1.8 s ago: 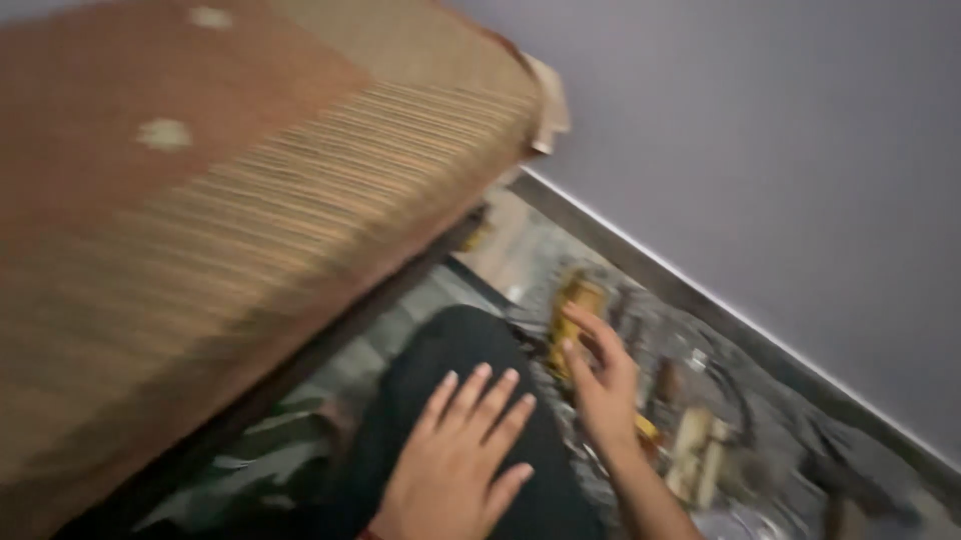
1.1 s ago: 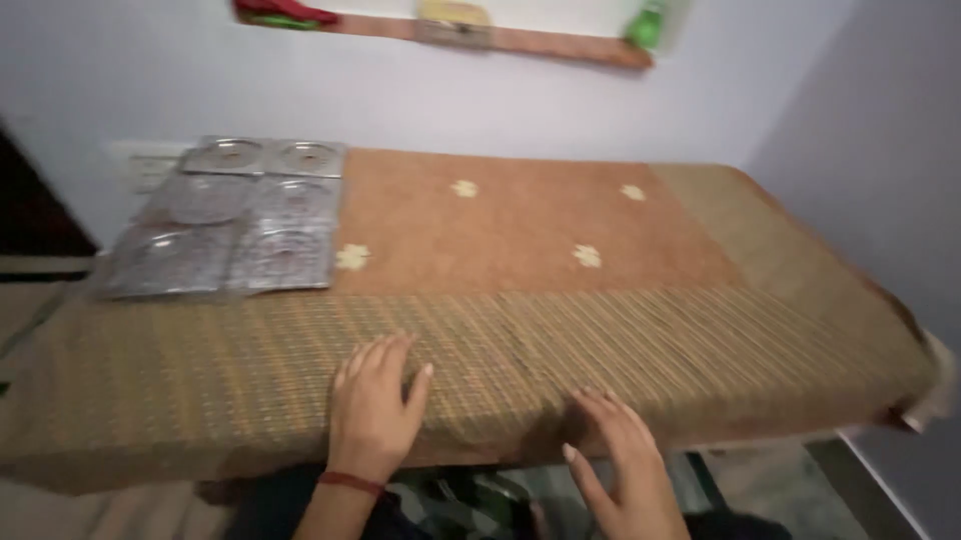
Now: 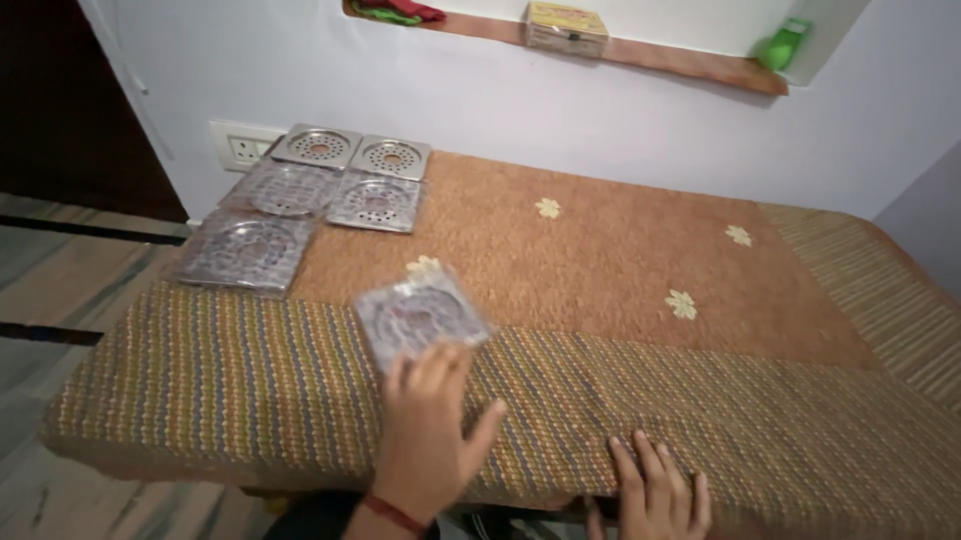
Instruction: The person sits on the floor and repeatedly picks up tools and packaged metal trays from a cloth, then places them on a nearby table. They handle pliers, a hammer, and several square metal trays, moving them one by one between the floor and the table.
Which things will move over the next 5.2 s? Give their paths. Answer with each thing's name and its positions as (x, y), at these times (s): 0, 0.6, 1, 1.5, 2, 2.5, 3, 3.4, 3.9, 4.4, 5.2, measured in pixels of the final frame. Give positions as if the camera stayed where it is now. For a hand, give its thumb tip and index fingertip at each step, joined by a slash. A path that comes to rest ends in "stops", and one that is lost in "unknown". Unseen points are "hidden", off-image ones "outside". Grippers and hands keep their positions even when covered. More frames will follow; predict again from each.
square steel drain cover in plastic wrap: (420, 318) (612, 465) (681, 501) outside outside outside outside outside outside stops
left hand: (503, 402)/(467, 347) outside/(649, 538) outside outside/(713, 524) outside outside outside outside outside outside (521, 438)/(511, 385)
right hand: (592, 500)/(617, 433) (683, 527)/(626, 506) (708, 539)/(695, 525) outside outside outside outside outside outside outside (655, 479)/(669, 432)

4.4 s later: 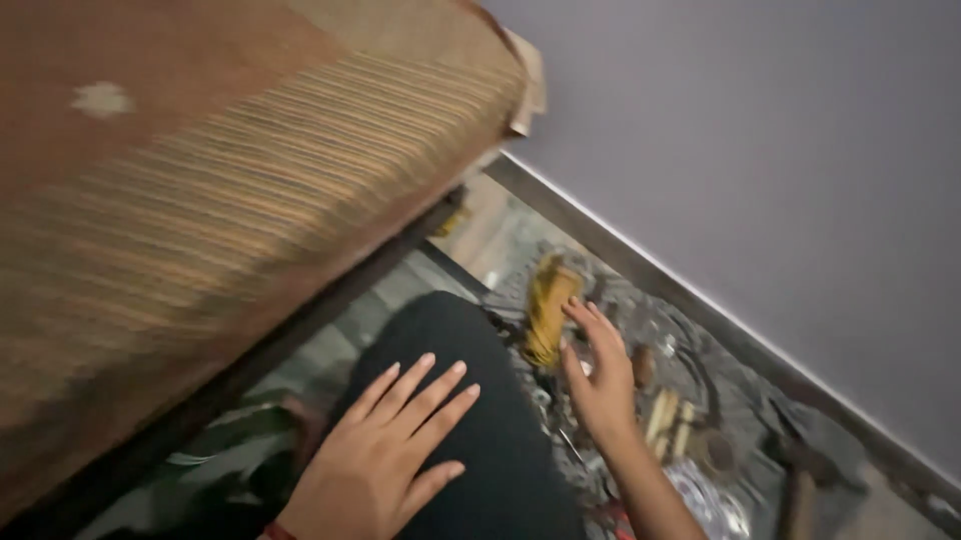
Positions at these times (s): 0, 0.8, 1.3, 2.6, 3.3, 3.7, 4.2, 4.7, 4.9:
square steel drain cover in plastic wrap: hidden hidden hidden outside (20, 367) (282, 252) (548, 304) (655, 464) (675, 491)
left hand: (458, 470)/(467, 389) outside outside (215, 424)/(168, 361) (282, 459)/(261, 389) (394, 448)/(390, 390) (525, 409)/(516, 374) (526, 400)/(494, 389) (528, 398)/(498, 391)
right hand: (564, 346)/(569, 309) (182, 354)/(160, 299) (254, 326)/(238, 281) (202, 368)/(182, 303) (282, 324)/(245, 302) (393, 278)/(393, 243) (570, 349)/(569, 332) (662, 485)/(657, 473) (685, 517)/(686, 510)

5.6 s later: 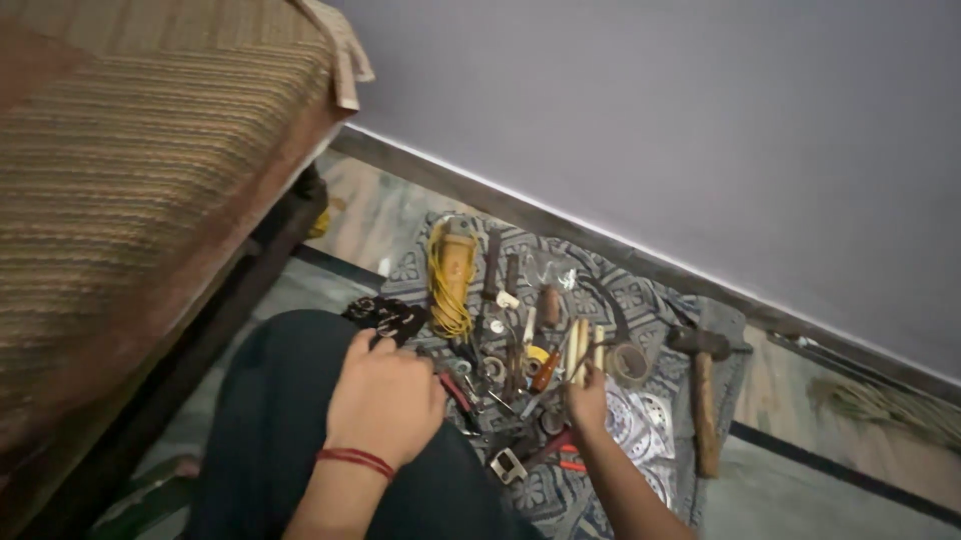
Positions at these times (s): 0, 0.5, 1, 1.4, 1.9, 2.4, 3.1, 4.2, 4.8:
left hand: (440, 383)/(420, 383) (406, 437)/(390, 379) outside outside outside outside outside outside outside
right hand: (562, 375)/(588, 350) (426, 345)/(426, 299) (279, 396)/(274, 316) outside outside outside outside (3, 374)/outside outside

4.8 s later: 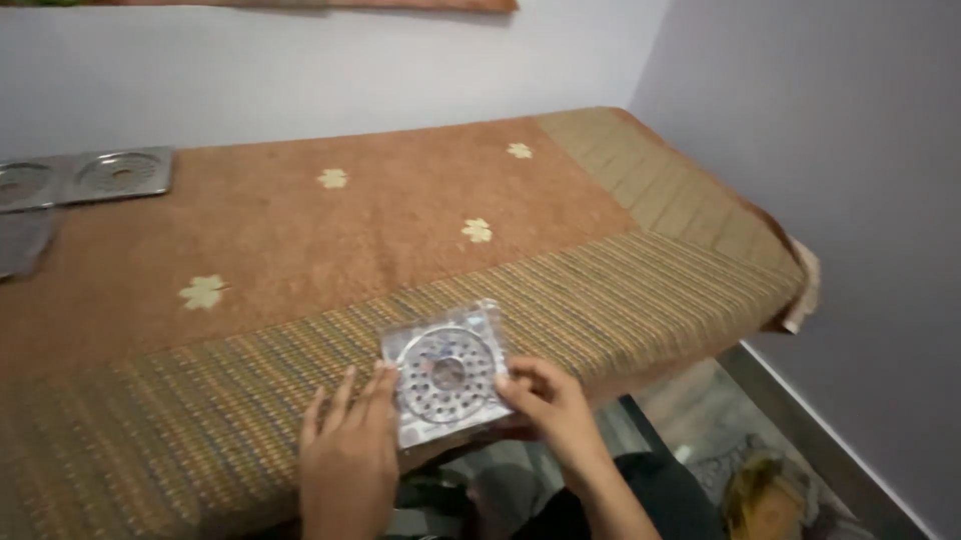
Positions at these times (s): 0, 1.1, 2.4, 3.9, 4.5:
square steel drain cover in plastic wrap: (447, 374) outside outside hidden hidden
left hand: (390, 410)/(383, 371) outside/(750, 489) outside/(739, 526) (331, 399)/(314, 356) (137, 201)/(155, 181)
right hand: (499, 378)/(496, 365) outside outside (355, 356)/(352, 299) (321, 330)/(322, 285)

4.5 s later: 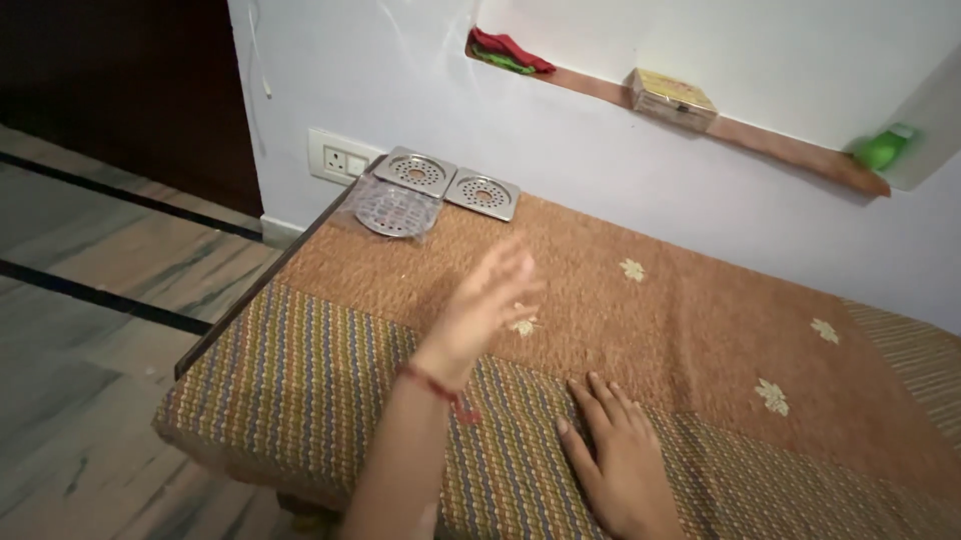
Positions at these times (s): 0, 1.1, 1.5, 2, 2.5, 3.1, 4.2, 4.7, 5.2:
round steel drain cover in plastic wrap: (393, 210) (588, 328) (603, 366) (633, 377) outside outside outside outside outside
left hand: (526, 258)/(522, 237) (514, 265)/(549, 306) (542, 293)/(556, 332) (574, 413)/(572, 358) (669, 526)/(667, 472) outside outside outside outside
right hand: (565, 422)/(578, 376) (580, 420)/(640, 359) (608, 420)/(615, 394) (624, 404)/(612, 395) outside outside outside outside outside

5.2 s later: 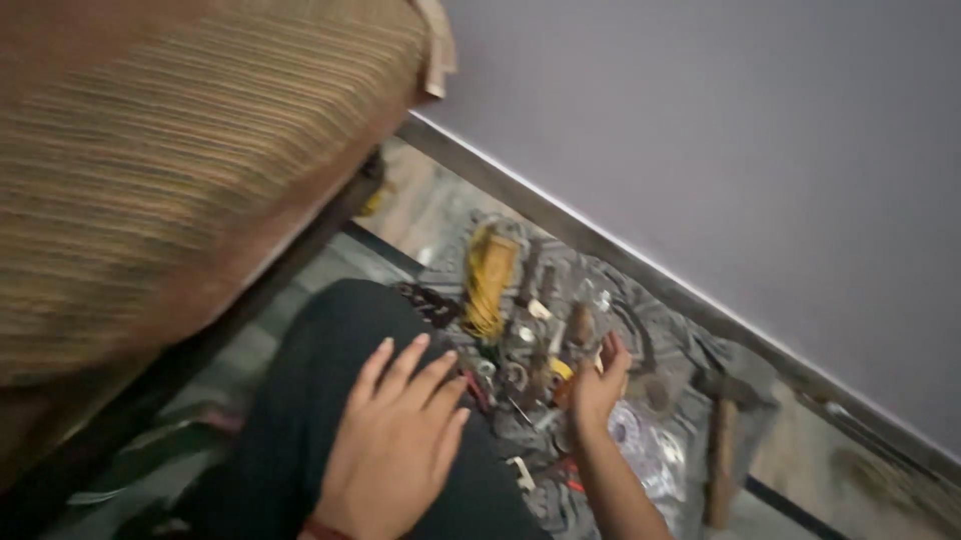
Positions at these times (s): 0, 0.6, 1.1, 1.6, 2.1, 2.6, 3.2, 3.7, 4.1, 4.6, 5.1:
left hand: (465, 417)/(461, 380) (350, 444)/(346, 390) outside outside outside outside unknown
right hand: (582, 358)/(611, 332) (330, 316)/(334, 243) outside outside outside outside outside outside outside outside outside

